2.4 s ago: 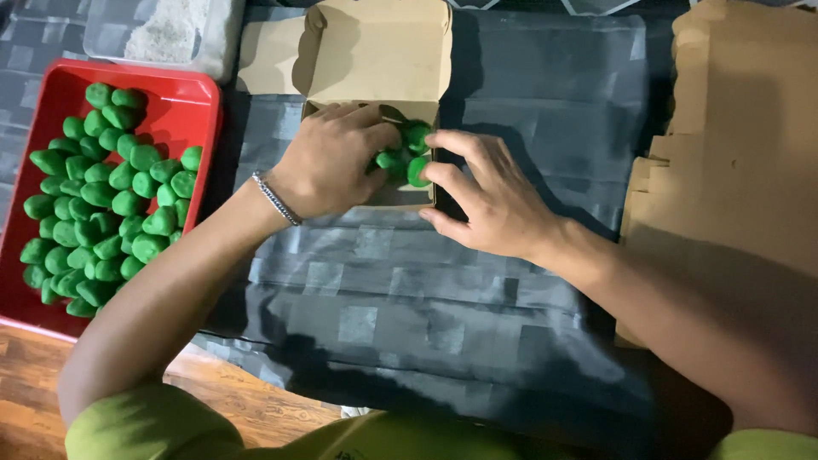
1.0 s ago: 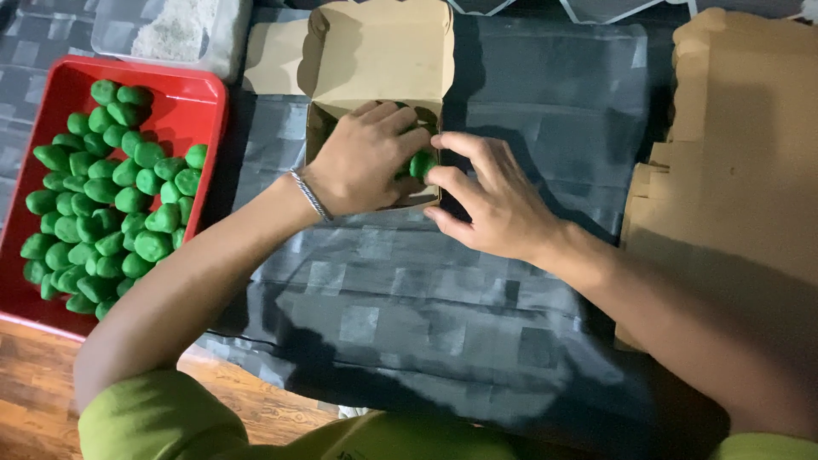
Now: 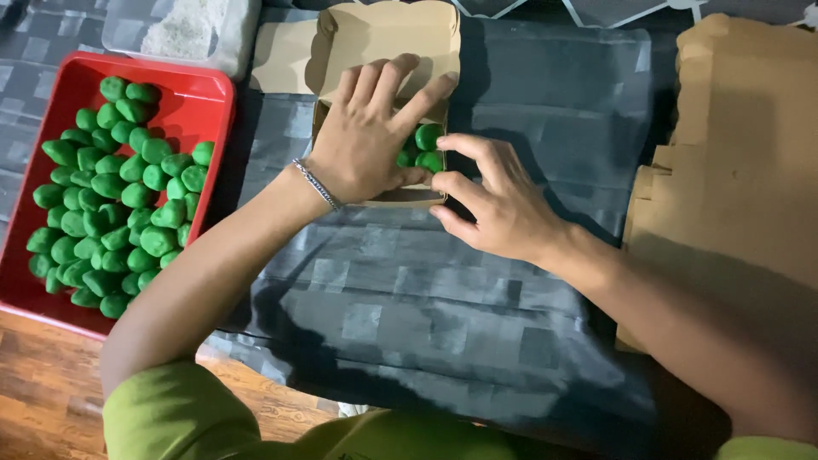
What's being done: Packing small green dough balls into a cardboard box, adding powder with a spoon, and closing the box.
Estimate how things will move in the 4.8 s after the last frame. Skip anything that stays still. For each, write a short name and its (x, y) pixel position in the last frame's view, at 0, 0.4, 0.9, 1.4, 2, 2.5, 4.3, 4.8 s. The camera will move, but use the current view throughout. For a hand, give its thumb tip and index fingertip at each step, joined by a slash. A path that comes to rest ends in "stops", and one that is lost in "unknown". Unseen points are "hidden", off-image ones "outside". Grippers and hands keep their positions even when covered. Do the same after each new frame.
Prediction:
brown cardboard box with hinged lid: (383, 112) (383, 112) (383, 112) (383, 112) (383, 112) (368, 112) (321, 105) (314, 101)
green dough ball: hidden (371, 176) (376, 158) (307, 153) stops
left hand: (428, 180)/(448, 77) (366, 158)/(380, 39) (379, 174)/(411, 87) (387, 189)/(415, 83) (392, 242)/(382, 188) (320, 177)/(324, 190) (306, 193)/(270, 167) (313, 192)/(262, 149)
right hand: (435, 204)/(440, 187) (435, 204)/(439, 185) (436, 201)/(440, 186) (436, 204)/(439, 185) (435, 203)/(436, 183) (436, 205)/(435, 178) (221, 57)/(219, 61) unknown

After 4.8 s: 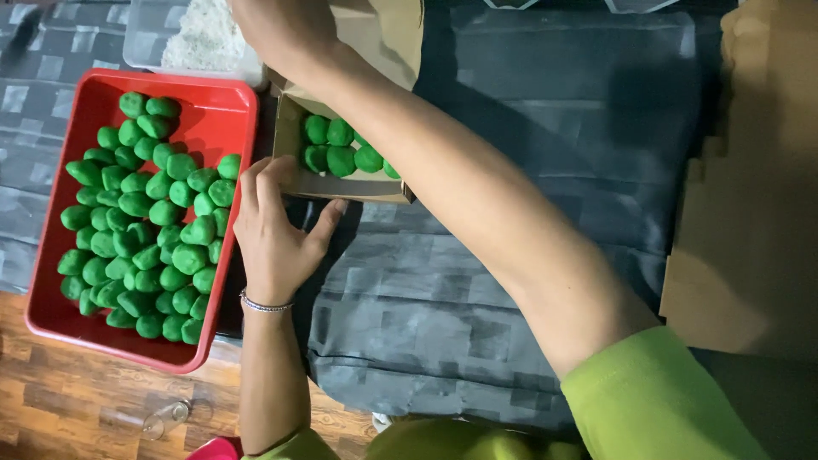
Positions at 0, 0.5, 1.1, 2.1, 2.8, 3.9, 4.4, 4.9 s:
metal spoon: hidden hidden hidden outside (260, 5) (347, 144) (357, 182) (350, 202)
left hand: (344, 203)/(292, 162) (341, 203)/(278, 156) (334, 208)/(270, 160) (334, 205)/(269, 158) (333, 206)/(266, 158) (249, 189)/(228, 166) (258, 183)/(236, 164) (264, 182)/(247, 164)

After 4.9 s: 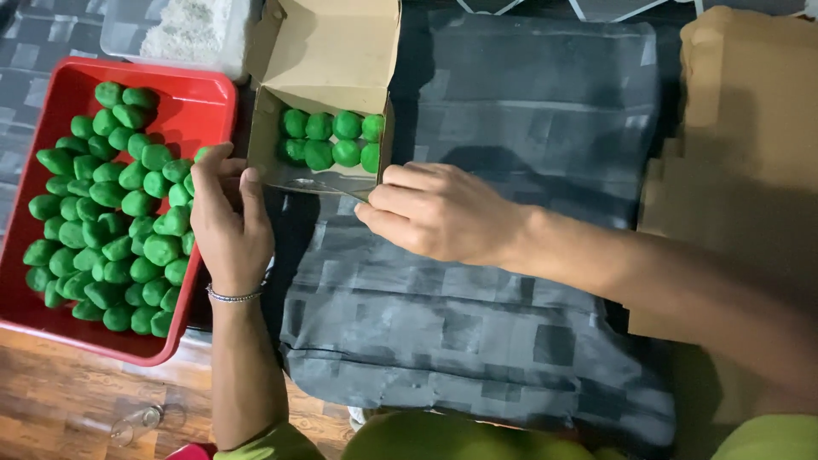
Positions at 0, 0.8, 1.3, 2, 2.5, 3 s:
metal spoon: (332, 188) (333, 186) (336, 185) (306, 90) (247, 41) (206, 8)
right hand: (369, 207)/(382, 216) (375, 199)/(379, 206) (374, 199)/(381, 205) (367, 88)/(362, 89) unknown

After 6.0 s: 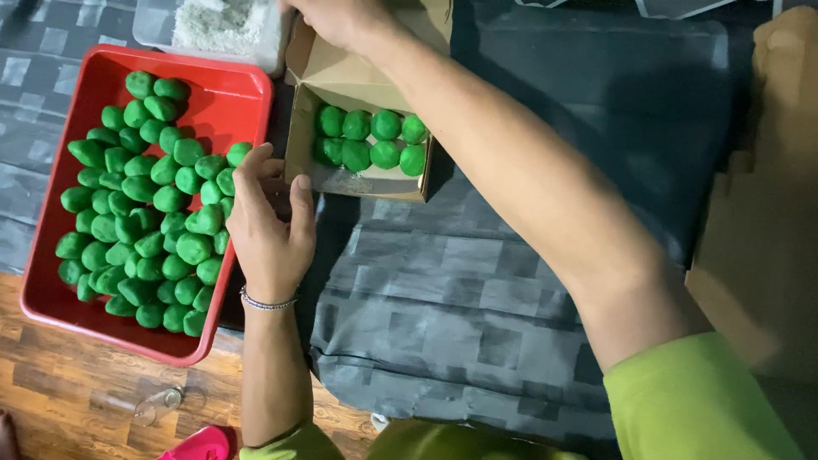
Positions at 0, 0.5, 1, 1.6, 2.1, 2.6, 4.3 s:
metal spoon: hidden hidden outside (419, 148) (419, 176) (413, 194) (247, 20)
left hand: (299, 176)/(268, 151) (300, 178)/(267, 152) (297, 183)/(266, 158) (292, 179)/(262, 155) (293, 180)/(267, 155) (330, 193)/(284, 150) (349, 193)/(252, 141)

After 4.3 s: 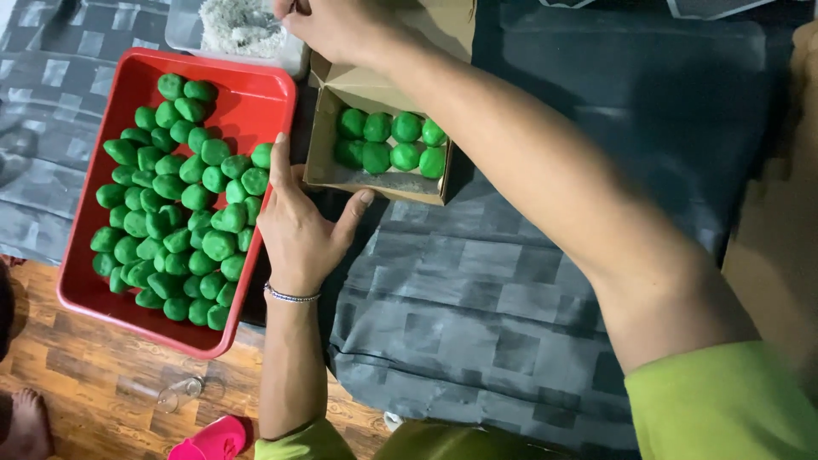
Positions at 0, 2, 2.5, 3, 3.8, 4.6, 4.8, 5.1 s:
metal spoon: (272, 22) (271, 18) (284, 6) outside (304, 3) (459, 145) (458, 164) (456, 192)
left hand: (368, 193)/(276, 142) (368, 195)/(288, 142) (369, 193)/(294, 141) (366, 195)/(292, 142) (365, 195)/(293, 142) (350, 189)/(324, 172) (354, 191)/(317, 160) (355, 192)/(312, 158)
right hand: (287, 16)/(281, 19) (268, 16)/(287, 32) unknown

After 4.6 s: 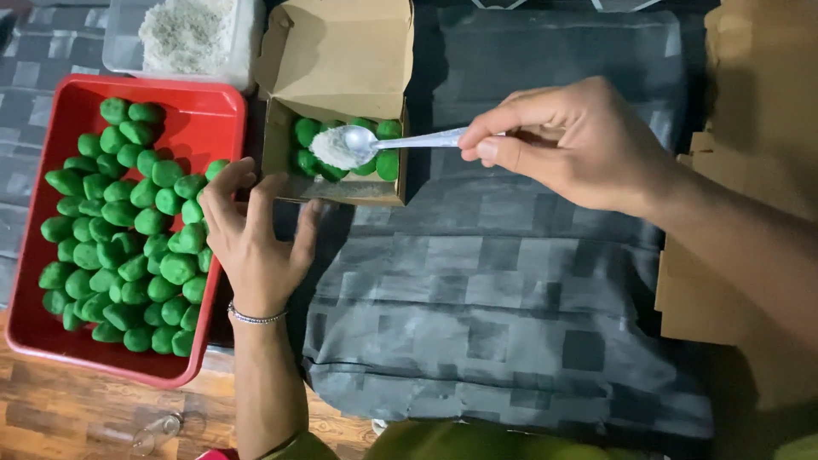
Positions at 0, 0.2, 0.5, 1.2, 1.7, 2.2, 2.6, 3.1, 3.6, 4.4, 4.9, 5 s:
metal spoon: (412, 142) (412, 160) (413, 187) (422, 185) (394, 63) (336, 159) (335, 190) (350, 196) (381, 170) (334, 149) (232, 13) (227, 35)
left hand: (312, 195)/(284, 181) (316, 198)/(275, 170) (317, 198)/(270, 168) (315, 198)/(261, 151) (314, 221)/(318, 220) (301, 210)/(295, 202) (300, 210)/(297, 198) (292, 212)/(294, 206) (296, 212)/(291, 206) (293, 199)/(258, 176) (297, 200)/(272, 179) (297, 200)/(272, 181)
right hand: (481, 147)/(462, 146) (474, 164)/(455, 163) (452, 187)/(456, 201) (467, 201)/(464, 200) (485, 45)/(466, 45) (363, 142)/(368, 168) (347, 192)/(384, 205) (362, 201)/(390, 211) (399, 175)/(438, 186) (386, 133)/(397, 168) (251, 7)/(262, 27) (251, 33)/(245, 40)

